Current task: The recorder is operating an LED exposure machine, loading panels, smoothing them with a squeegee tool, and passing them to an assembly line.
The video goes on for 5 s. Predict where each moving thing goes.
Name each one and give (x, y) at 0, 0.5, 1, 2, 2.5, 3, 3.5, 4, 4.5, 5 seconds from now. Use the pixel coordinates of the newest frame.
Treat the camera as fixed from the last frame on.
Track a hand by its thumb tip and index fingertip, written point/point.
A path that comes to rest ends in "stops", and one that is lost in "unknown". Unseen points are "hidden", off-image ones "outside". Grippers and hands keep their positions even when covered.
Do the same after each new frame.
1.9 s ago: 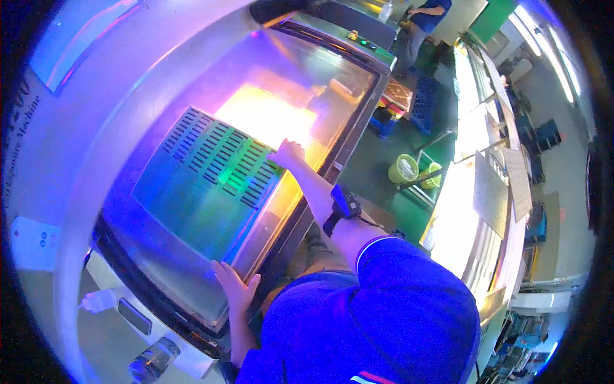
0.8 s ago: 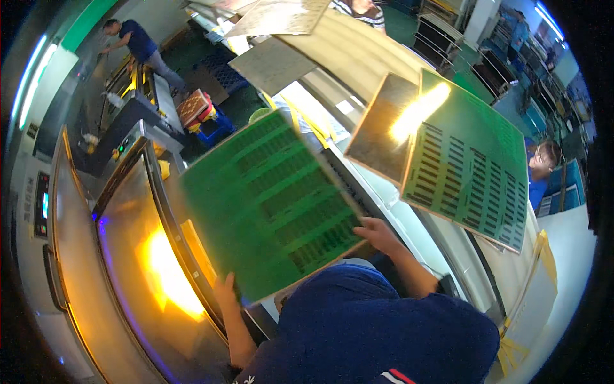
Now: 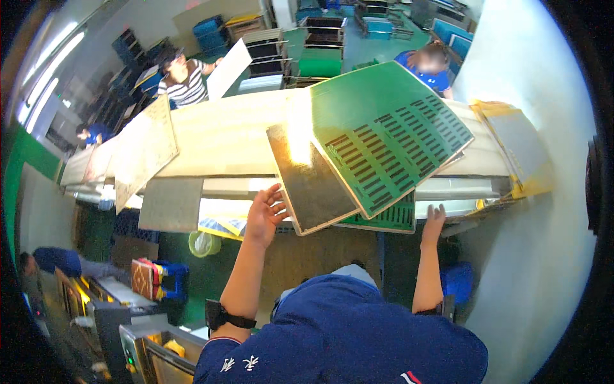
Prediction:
green circuit panel with black slots: (386, 134) (385, 145) (399, 199) (312, 373) outside outside outside stops
black panel with copper edge: (307, 187) (307, 187) (396, 95) outside outside outside outside stops
upper exposure frame with clear lid: outside outside outside outside outside outside outside outside outside (293, 382)
left hand: (260, 190)/(279, 186) (302, 238)/(332, 230) (328, 214)/(332, 215) outside outside outside outside outside outside outside
right hand: (430, 206)/(439, 204) (435, 222)/(430, 210) (466, 263)/(464, 248) (351, 314)/(337, 313) (274, 379)/(271, 379) outside unknown

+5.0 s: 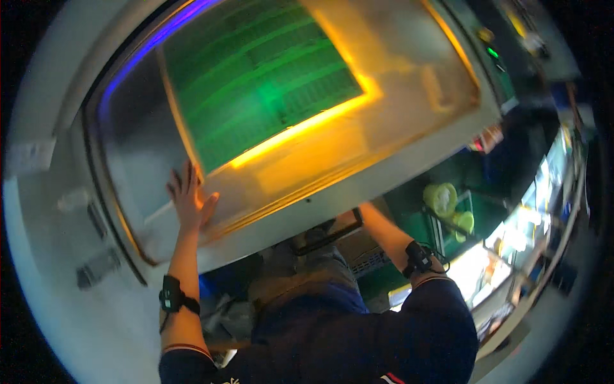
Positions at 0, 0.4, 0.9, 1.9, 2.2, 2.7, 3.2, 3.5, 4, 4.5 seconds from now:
upper exposure frame with clear lid: (283, 115) (233, 103) stops
yellow squeegee with blue edge: hidden hidden (320, 264) (127, 88) (186, 223) (144, 60) (233, 233) (249, 226) (200, 41) (189, 37)
left hand: (212, 196)/(187, 169) (217, 196)/(192, 170) (264, 261)/(254, 223) (109, 126)/(107, 107) (156, 243)/(156, 215) (116, 99)/(119, 78) (188, 246)/(180, 223) (207, 265)/(209, 234) (161, 78)/(165, 58) (155, 74)/(154, 54)
right hand: (331, 203)/(327, 197) (348, 177)/(347, 170) (388, 256)/(373, 245) (162, 65)/(145, 62) (224, 191)/(205, 181) (185, 36)/(165, 33) (278, 209)/(253, 198) (302, 211)/(281, 193) (252, 14)/(227, 13) (241, 17)/(216, 12)

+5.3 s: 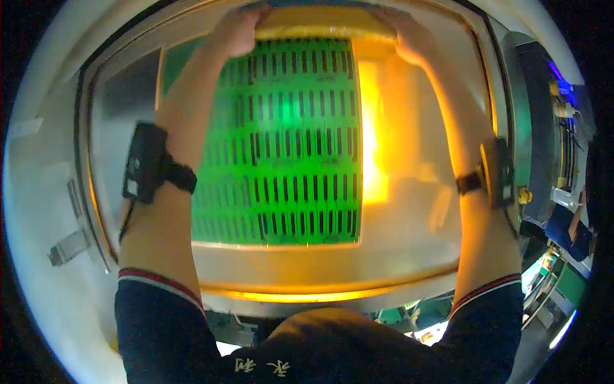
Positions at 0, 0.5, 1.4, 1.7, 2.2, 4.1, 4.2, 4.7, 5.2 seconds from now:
lower exposure frame with clear lid: hidden hidden hidden hidden hidden hidden (279, 99) (279, 99) (298, 186)
yellow squeegee with blue edge: (324, 19) (323, 106) (343, 248) (306, 277) (241, 37) (278, 228) (282, 227) (287, 247) hidden
left hand: (245, 31)/(265, 9) (230, 134)/(247, 97) (269, 280)/(281, 249) (235, 295)/(248, 271) (200, 103)/(196, 76) (241, 246)/(247, 228) (248, 251)/(250, 231) (274, 250)/(269, 234) (274, 342)/(252, 332)
right hand: (397, 34)/(372, 9) (384, 115)/(364, 93) (494, 211)/(511, 210) (399, 255)/(416, 238) (386, 278)/(402, 261) (371, 353)/(391, 342) (348, 305)/(357, 291) (361, 295)/(363, 286) (302, 280)/(300, 267)

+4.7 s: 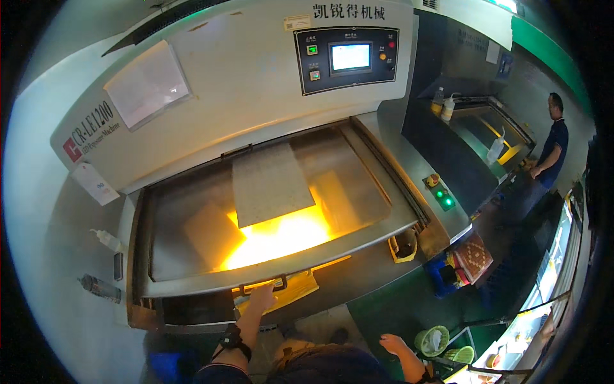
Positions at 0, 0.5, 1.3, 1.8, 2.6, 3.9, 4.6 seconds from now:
lower exposure frame with clear lid: (269, 206) (276, 220) (270, 191) (354, 143) stops
grey-beige panel: (271, 182) (271, 182) (290, 239) (335, 335) outside outside hidden
beige patterned panel: hidden hidden hidden hidden hidden (410, 308) (351, 270)
beige patterned panel: hidden hidden hidden hidden hidden (343, 366) (253, 278)
left hand: (277, 293)/(272, 282) (270, 327)/(253, 328) (181, 309)/(177, 284) (156, 299)/(161, 279) (328, 327)/(331, 322) (336, 309)/(341, 300) (222, 277)/(217, 275)
right hand: (379, 344)/(380, 338) (297, 300)/(296, 297) (325, 260)/(352, 252) (340, 362)/(342, 359) outside (378, 366)/(386, 356) (367, 306)/(366, 306)

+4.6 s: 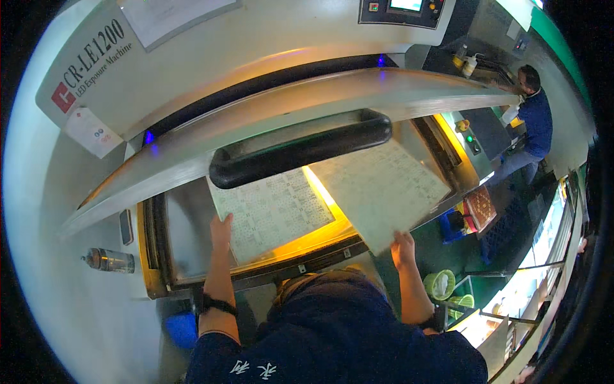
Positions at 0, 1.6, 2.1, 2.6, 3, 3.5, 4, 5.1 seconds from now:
lower exposure frame with clear lid: (288, 115) (299, 171) (285, 176) (293, 196) stops
yellow squeegee with blue edge: hidden hidden hidden hidden hidden (405, 279) (370, 243) (230, 155)
beige patterned panel: (382, 192) (338, 155) stops
beige patterned panel: (272, 211) (250, 179) stops
left hand: (233, 216)/(225, 215) (318, 288)/(307, 286) (321, 290)/(312, 290) (307, 286)/(301, 275) (282, 243)/(278, 220) unknown
right hand: (398, 232)/(396, 232) (363, 246)/(355, 242) (406, 245)/(403, 243) (339, 242)/(339, 236) unknown

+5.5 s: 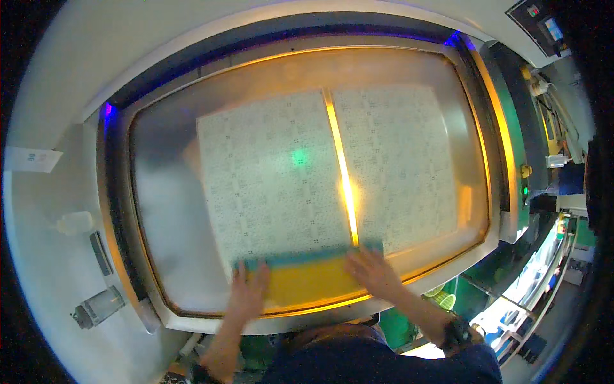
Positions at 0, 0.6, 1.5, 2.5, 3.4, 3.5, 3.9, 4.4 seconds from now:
yellow squeegee with blue edge: (307, 278) (314, 142) (419, 136) (390, 189) (390, 244) (395, 273) (393, 260) (320, 330)
left hand: (261, 285)/(267, 261) (266, 166)/(273, 136) (380, 154)/(387, 125) (344, 208)/(348, 180) (343, 263)/(352, 234) (342, 299)/(356, 269) (346, 309)/(356, 283) (346, 361)/(330, 353)
right hand: (362, 268)/(347, 257) (370, 146)/(354, 127) (454, 146)/(443, 128) (433, 189)/(419, 175) (431, 236)/(419, 223) (434, 271)/(423, 258) (467, 238)/(464, 226) (509, 202)/(526, 194)

